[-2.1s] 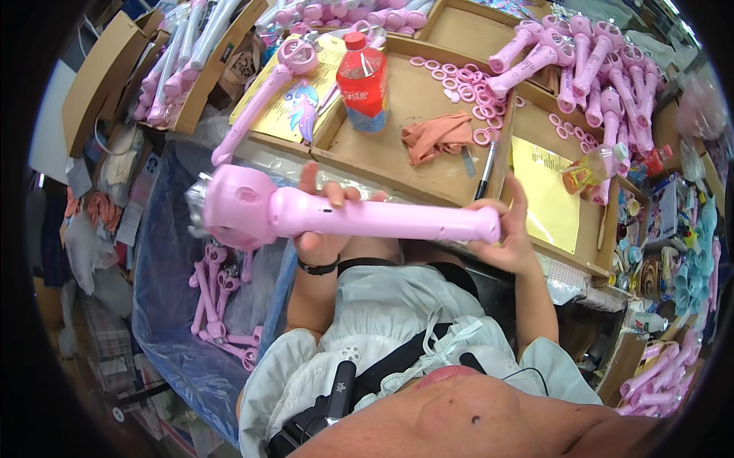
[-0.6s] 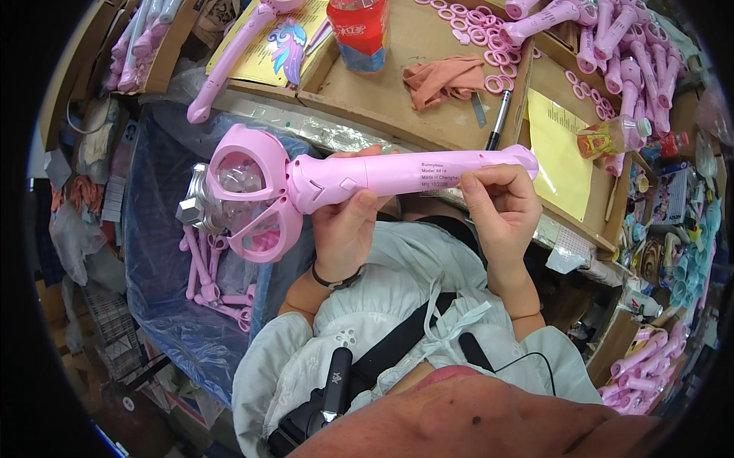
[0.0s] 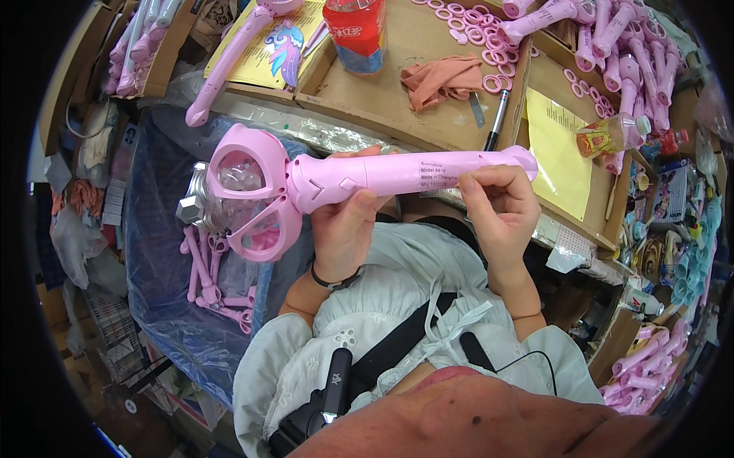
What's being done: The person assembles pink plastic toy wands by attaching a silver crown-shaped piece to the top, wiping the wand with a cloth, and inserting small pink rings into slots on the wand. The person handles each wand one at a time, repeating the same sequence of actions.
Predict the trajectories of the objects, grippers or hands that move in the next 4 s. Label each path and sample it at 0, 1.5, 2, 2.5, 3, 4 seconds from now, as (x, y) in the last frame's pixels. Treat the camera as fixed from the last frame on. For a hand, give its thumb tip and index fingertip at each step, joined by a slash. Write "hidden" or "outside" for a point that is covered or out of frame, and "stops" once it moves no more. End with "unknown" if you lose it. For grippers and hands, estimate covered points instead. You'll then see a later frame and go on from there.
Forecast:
pink toy wand with silver crown: (350, 183) (335, 184) (409, 26) (407, 70) (402, 67) (398, 110)
clear label with black print: (439, 176) (419, 171) (424, 103) (423, 154) (417, 144) (421, 172)
left hand: (364, 191)/(355, 149) (353, 197)/(332, 151) (397, 103)/(389, 61) (393, 82)/(445, 87) (435, 141)/(422, 114) (369, 139)/(429, 141)
right hand: (463, 183)/(473, 178) (469, 165)/(506, 147) (411, 167)/(432, 136) (395, 227)/(394, 191) (408, 199)/(422, 172) (409, 250)/(398, 224)

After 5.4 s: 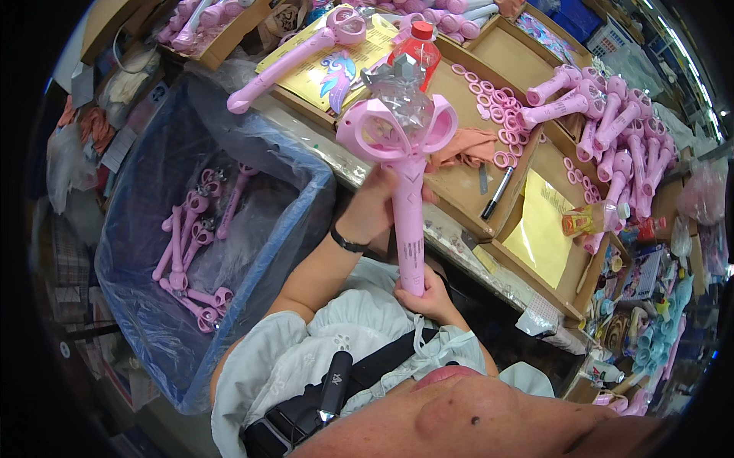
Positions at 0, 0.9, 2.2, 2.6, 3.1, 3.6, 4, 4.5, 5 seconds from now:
pink toy wand with silver crown: (407, 183) (426, 197) (429, 182) (573, 73) (538, 63) hidden hidden hidden (537, 73)
pink toy wand with silver crown: (208, 298) (208, 298) (208, 298) (208, 298) (208, 298) (208, 298) (208, 298) (208, 298) (191, 275)
clear label with black print: (414, 252) (438, 265) hidden hidden hidden hidden hidden hidden hidden
left hand: (401, 170)/(413, 144) (388, 143)/(396, 116) (404, 175)/(389, 126) (431, 218)/(437, 200) (420, 222)/(422, 211) (364, 236)/(370, 221) (234, 258)/(245, 252) (246, 310)/(250, 299) (197, 280)/(177, 263)
right hand: (394, 295)/(399, 271) (428, 310)/(405, 287) (413, 278)/(433, 250) (552, 110)/(553, 111) (525, 71)/(539, 70) (532, 76)/(538, 76) (312, 204)/(295, 191) (258, 269)/(269, 261) (246, 263)/(251, 253)

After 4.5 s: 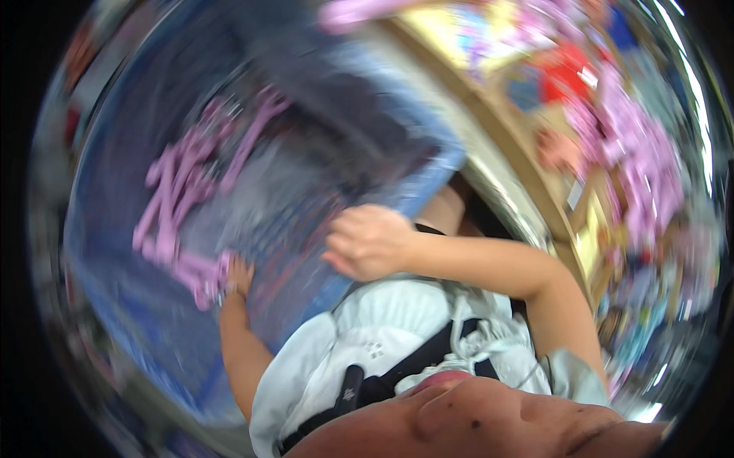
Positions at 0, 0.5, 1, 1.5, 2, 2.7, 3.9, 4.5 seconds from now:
pink toy wand with silver crown: (210, 267) (195, 248) (461, 330) (508, 199) (509, 183) (584, 209) (531, 164) (555, 239)
salmon-orange cloth: (560, 151) (560, 151) (560, 151) (560, 151) (543, 144) (603, 194) (475, 280) (572, 232)
left hand: (248, 274)/(252, 261) (205, 255)/(178, 236) unknown
right hand: (334, 259)/(350, 249) (314, 251)/(320, 236) (497, 263)/(506, 244) (469, 270)/(484, 234) (552, 144)/(561, 133) (614, 204)/(608, 191) (478, 289)/(471, 264) (559, 229)/(595, 204)

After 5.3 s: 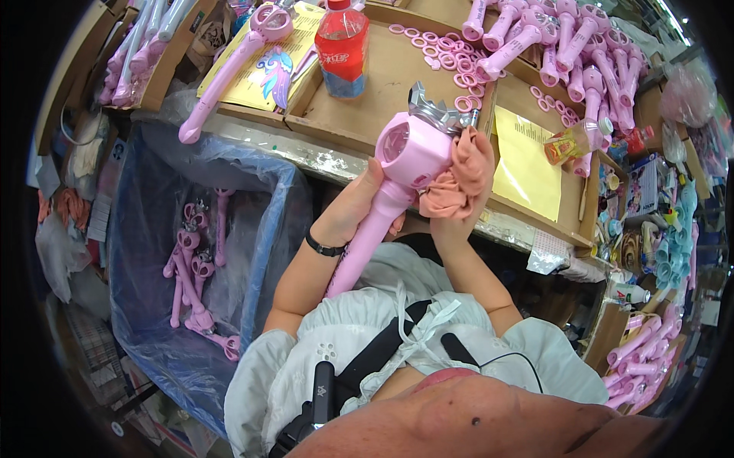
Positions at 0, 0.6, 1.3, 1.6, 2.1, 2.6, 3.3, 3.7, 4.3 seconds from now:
pink toy wand with silver crown: (390, 200) (386, 215) (385, 219) (386, 220) (390, 212) (364, 217) (369, 222) (378, 215) (380, 227)
salmon-orange cloth: (456, 181) (474, 157) (465, 162) (474, 176) (464, 169) (461, 189) (463, 182) (461, 195) (461, 194)
left hand: (370, 157)/(409, 175) (364, 162)/(426, 187) (391, 189)/(409, 168) (383, 197)/(419, 177) (422, 219)/(384, 142) (358, 220)/(399, 198) (365, 220)/(404, 208) (405, 221)/(383, 144) (401, 211)/(403, 179)
right hand: (436, 176)/(470, 142) (455, 143)/(451, 113) (446, 163)/(469, 118) (464, 168)/(481, 126) (442, 164)/(471, 131) (445, 183)/(475, 161) (456, 185)/(480, 152) (448, 174)/(464, 147) (458, 163)/(453, 148)

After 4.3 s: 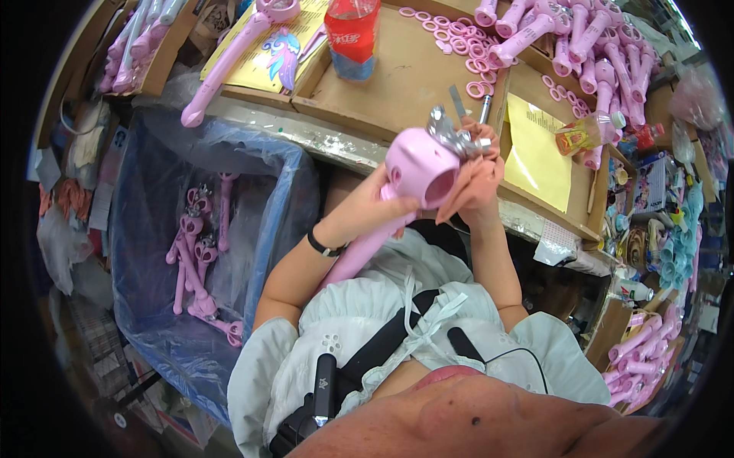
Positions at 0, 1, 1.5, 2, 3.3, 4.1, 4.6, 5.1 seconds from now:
pink toy wand with silver crown: (390, 212) (278, 147) (272, 161) (336, 136) (376, 143) (386, 147) (373, 131) (373, 139)
salmon-orange cloth: (473, 181) (422, 89) stops
left hand: (413, 197)/(414, 164) (213, 126)/(247, 106) (199, 155)/(239, 114) (351, 147)/(349, 118) (369, 153)/(384, 120) (346, 117)/(328, 77) (348, 109)/(306, 84) (347, 120)/(307, 92)
right hand: (471, 149)/(466, 133) (382, 242)/(378, 188) (400, 200)/(361, 219) (379, 232)/(375, 198) (402, 241)/(400, 216) (437, 243)/(406, 236) (407, 213)/(421, 182) (406, 219)/(417, 186)

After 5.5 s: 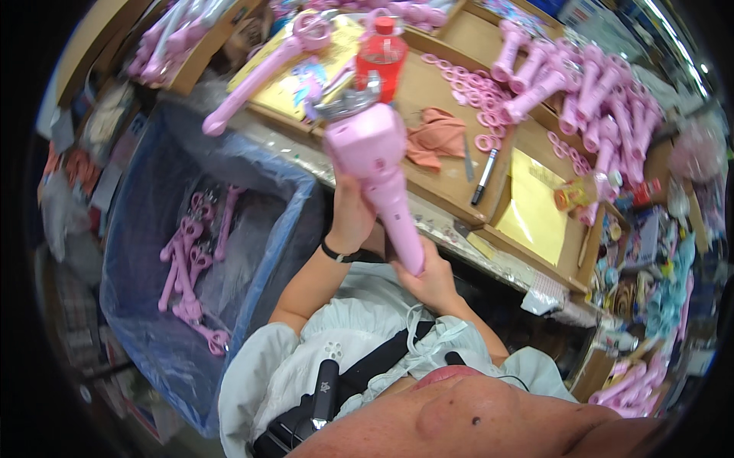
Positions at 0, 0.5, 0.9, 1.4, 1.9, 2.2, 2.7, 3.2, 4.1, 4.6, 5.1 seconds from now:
pink toy wand with silver crown: (384, 189) (326, 190) (327, 190) (326, 189) (328, 189) (327, 189) (325, 193) (303, 201) (279, 202) (346, 212) hidden
left hand: (340, 174)/(347, 136) (282, 191)/(326, 151) (289, 187)/(326, 153) (290, 185)/(324, 153) (291, 185)/(326, 155) (291, 182)/(327, 155) (289, 189)/(322, 152) (269, 195)/(304, 163) (259, 215)/(266, 166) (334, 232)/(317, 185) unknown
right hand: (395, 266)/(411, 233) (529, 171)/(535, 159) (523, 176)/(532, 160) (527, 164)/(538, 154) (532, 161)/(533, 153) (533, 163)/(535, 157) (551, 159)/(555, 161) (538, 163)/(540, 155) (556, 166)/(563, 160) (455, 207)/(457, 206) (444, 208)/(447, 204)

